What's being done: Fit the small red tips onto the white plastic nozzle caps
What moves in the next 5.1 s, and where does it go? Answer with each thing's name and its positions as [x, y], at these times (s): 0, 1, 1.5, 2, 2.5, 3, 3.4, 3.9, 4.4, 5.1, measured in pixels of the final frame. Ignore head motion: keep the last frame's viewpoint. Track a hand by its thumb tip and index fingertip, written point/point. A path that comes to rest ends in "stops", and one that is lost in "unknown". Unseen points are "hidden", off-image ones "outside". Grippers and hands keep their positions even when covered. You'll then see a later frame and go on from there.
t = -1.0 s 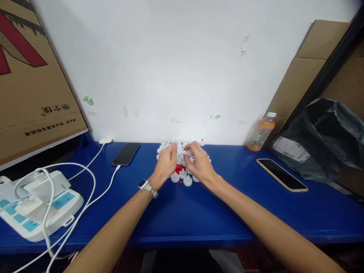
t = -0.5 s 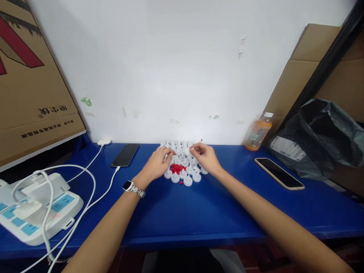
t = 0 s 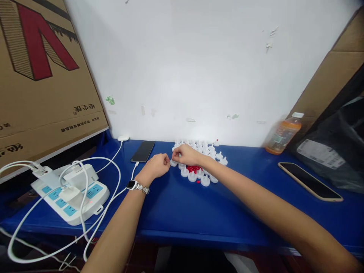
white plastic nozzle cap: [214, 178] [214, 178] [214, 178] [214, 178] [214, 178] [219, 177] [219, 178] [223, 183] stops
left hand: [168, 164]/[169, 164] [203, 148]/[200, 151] [203, 154]/[201, 159] [198, 158]/[195, 161] [207, 171]/[201, 172] [203, 183]/[201, 181] [198, 165]/[195, 165] [200, 164]/[199, 165] [199, 174]/[192, 170] [197, 173]/[196, 173]
right hand: [175, 159]/[174, 161] [218, 138]/[218, 138] [204, 157]/[203, 154] [224, 156]/[222, 155] [228, 174]/[227, 175] [217, 174]/[215, 171] [212, 165]/[211, 164] [214, 164]/[213, 166] [208, 164]/[206, 167] [202, 168]/[204, 171]

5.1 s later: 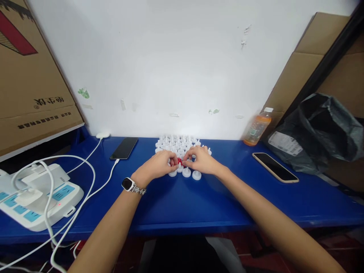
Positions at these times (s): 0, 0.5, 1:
right hand: [183, 163]/[185, 165] [185, 152]/[186, 162] [187, 167]/[187, 168]

